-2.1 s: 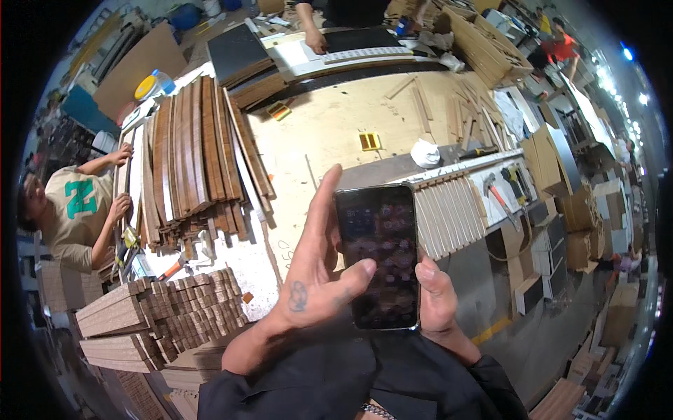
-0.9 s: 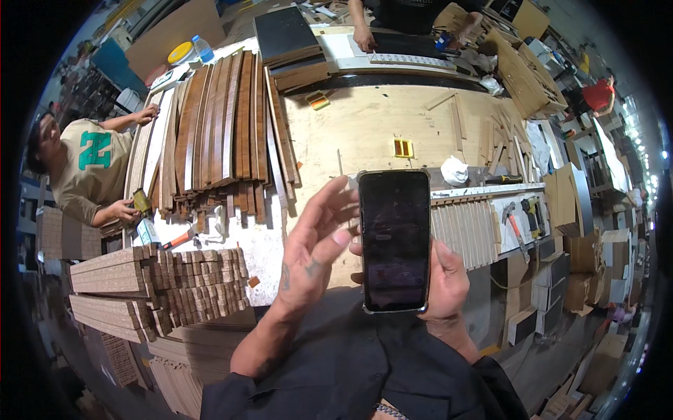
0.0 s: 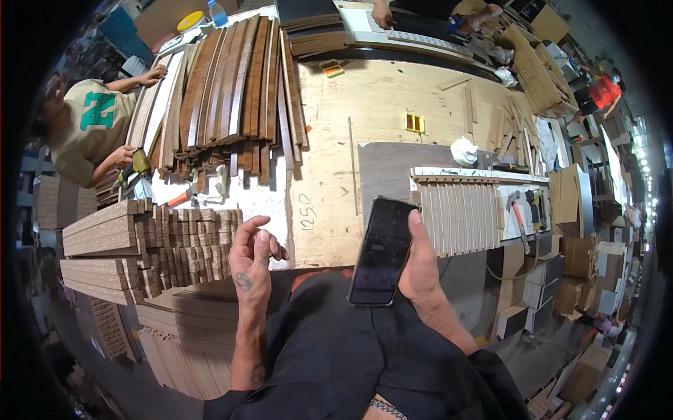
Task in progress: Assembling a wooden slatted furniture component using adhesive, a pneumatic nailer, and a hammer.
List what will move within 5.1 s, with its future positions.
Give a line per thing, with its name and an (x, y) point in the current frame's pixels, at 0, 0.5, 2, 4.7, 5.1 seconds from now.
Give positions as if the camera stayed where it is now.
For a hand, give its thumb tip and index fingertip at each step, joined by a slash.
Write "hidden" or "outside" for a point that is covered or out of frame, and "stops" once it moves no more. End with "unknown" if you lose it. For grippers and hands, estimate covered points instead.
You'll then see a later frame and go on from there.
black smartphone: (382, 252) (357, 248) (488, 221) hidden hidden
left hand: (266, 232)/(269, 221) (258, 249)/(267, 241) (480, 209)/(482, 226) unknown
right hand: (408, 214)/(378, 215) (385, 200)/(351, 206) (473, 250)/(487, 223) (502, 245)/(501, 244) (509, 246)/(508, 246)

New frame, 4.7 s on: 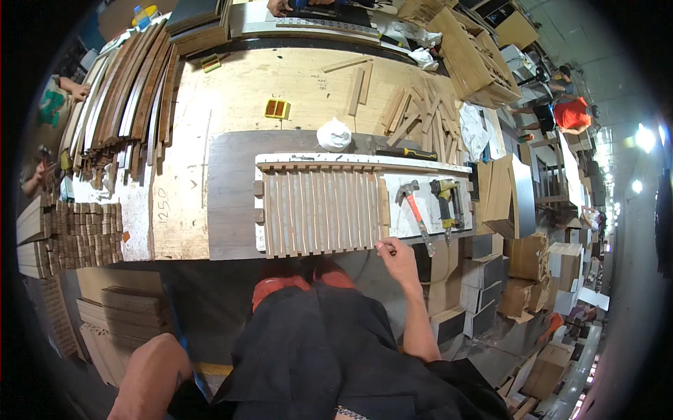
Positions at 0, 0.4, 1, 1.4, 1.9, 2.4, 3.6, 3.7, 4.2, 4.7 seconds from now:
black rectangular panel: (523, 196) (523, 196) (523, 196) (523, 196) (523, 196) (522, 200) (458, 296) (443, 284) (471, 331) (456, 381)
right hand: (380, 245)/(383, 245) (395, 248)/(396, 247) (400, 205)/(403, 208) (408, 216)/(407, 208) (467, 210)/(470, 208) (497, 217)/(514, 214) (502, 343)/(510, 333) (499, 347)/(523, 344) (439, 363)/(444, 353) (441, 401)/(446, 391)

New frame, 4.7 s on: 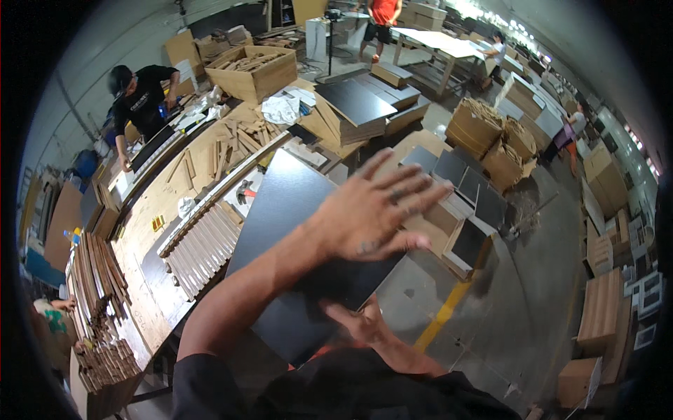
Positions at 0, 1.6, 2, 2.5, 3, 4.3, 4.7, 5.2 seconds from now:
black rectangular panel: (305, 268) (357, 245) (362, 254) (374, 244) (312, 282) (333, 260) (303, 257) (192, 230)
left hand: (425, 251)/(446, 188) (269, 194)/(270, 167) (254, 164)/(253, 158) (311, 289)/(344, 299) (246, 275)/(278, 265) (202, 290)/(219, 279) (190, 295)/(213, 286) (164, 278)/(175, 276)
right hand: (327, 305)/(324, 289) (435, 254)/(420, 239) (427, 279)/(422, 250) (431, 242)/(416, 223) (433, 222)/(396, 216) (413, 222)/(381, 217) (377, 191)/(330, 194) (268, 169)/(265, 179)

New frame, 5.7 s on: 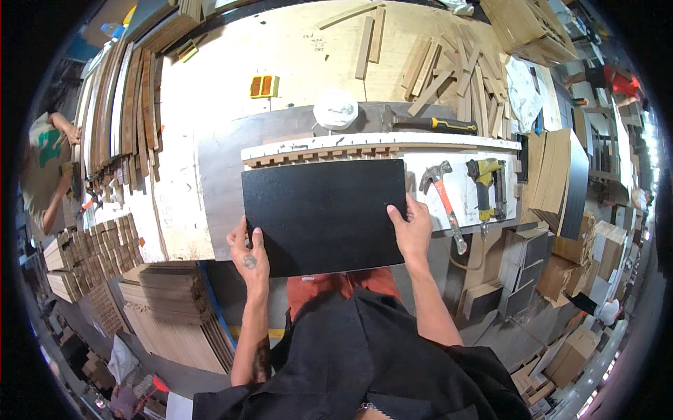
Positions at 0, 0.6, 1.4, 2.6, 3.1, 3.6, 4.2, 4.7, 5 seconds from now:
black rectangular panel: (325, 216) (323, 201) (315, 199) (295, 199) (329, 186) (362, 215) (329, 206) (355, 220) (334, 197)
left hand: (258, 232)/(244, 220) (266, 228)/(253, 216) (275, 222)/(257, 212) (280, 185)/(241, 174) (328, 160)/(313, 138) (351, 148)/(339, 122) (337, 118)/(327, 97) (349, 144)/(339, 123) (270, 186)/(242, 170)
right hand: (391, 210)/(408, 197) (392, 201)/(406, 190) (396, 198)/(409, 192) (354, 196)/(370, 166) (331, 192)/(357, 171) (346, 221)/(365, 204) (352, 222)/(357, 217) (352, 203)/(376, 188) (362, 184)/(398, 168)

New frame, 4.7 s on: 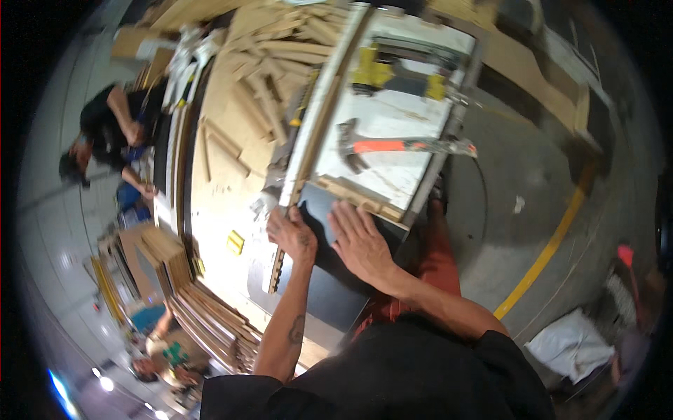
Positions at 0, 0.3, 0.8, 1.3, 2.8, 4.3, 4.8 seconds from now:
black rectangular panel: (331, 268) (296, 274) (320, 271) (321, 268) (277, 291) (297, 263) (299, 257)
yellow pneumatic nail gun: (391, 69) (391, 69) (391, 69) (391, 69) (452, 191) (371, 165) (367, 167)
left hand: (295, 210)/(276, 207) (296, 286)/(274, 295) (298, 278)/(292, 283) (292, 296)/(288, 304) (298, 241)/(338, 233) (309, 216)/(285, 216) (302, 220)/(287, 218)
right hand: (336, 246)/(335, 216) (331, 222)/(332, 180) (330, 177)/(338, 159) (345, 147)/(336, 116) (264, 329)/(320, 141) (313, 207)/(320, 176) (309, 202)/(314, 171)

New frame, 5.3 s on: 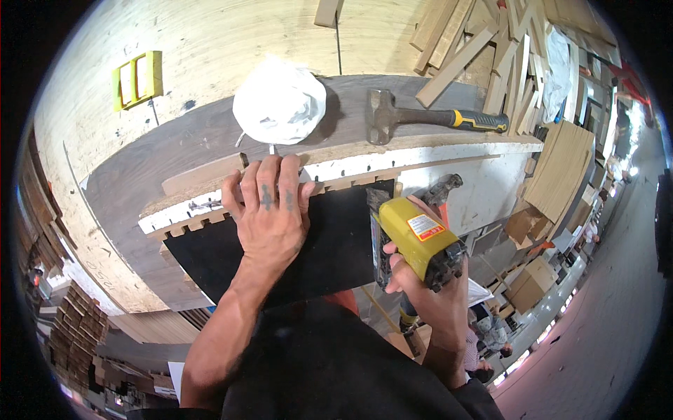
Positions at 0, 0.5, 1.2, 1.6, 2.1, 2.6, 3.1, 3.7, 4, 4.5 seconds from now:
black rectangular panel: (289, 244) (283, 247) (282, 255) (284, 253) (280, 254) (275, 257) (266, 261) (251, 266) (236, 267) (210, 275)
yellow pneumatic nail gun: (412, 239) (396, 249) (368, 265) (372, 261) (374, 263) (351, 262) (330, 266) (306, 278) (291, 275) (269, 280)
left hand: (301, 182)/(292, 157) (308, 183)/(294, 157) (201, 250)/(170, 237) (200, 250)/(172, 238) (200, 250)/(172, 237) (201, 251)/(173, 238) (202, 249)/(175, 237) stops
right hand: (396, 266)/(410, 212) (374, 278)/(389, 217) (337, 290)/(364, 228) (346, 280)/(366, 222) (339, 285)/(357, 226) (323, 285)/(334, 224) (292, 294)/(310, 233) (262, 305)/(274, 240) (258, 298)/(249, 239) (234, 307)/(227, 246)

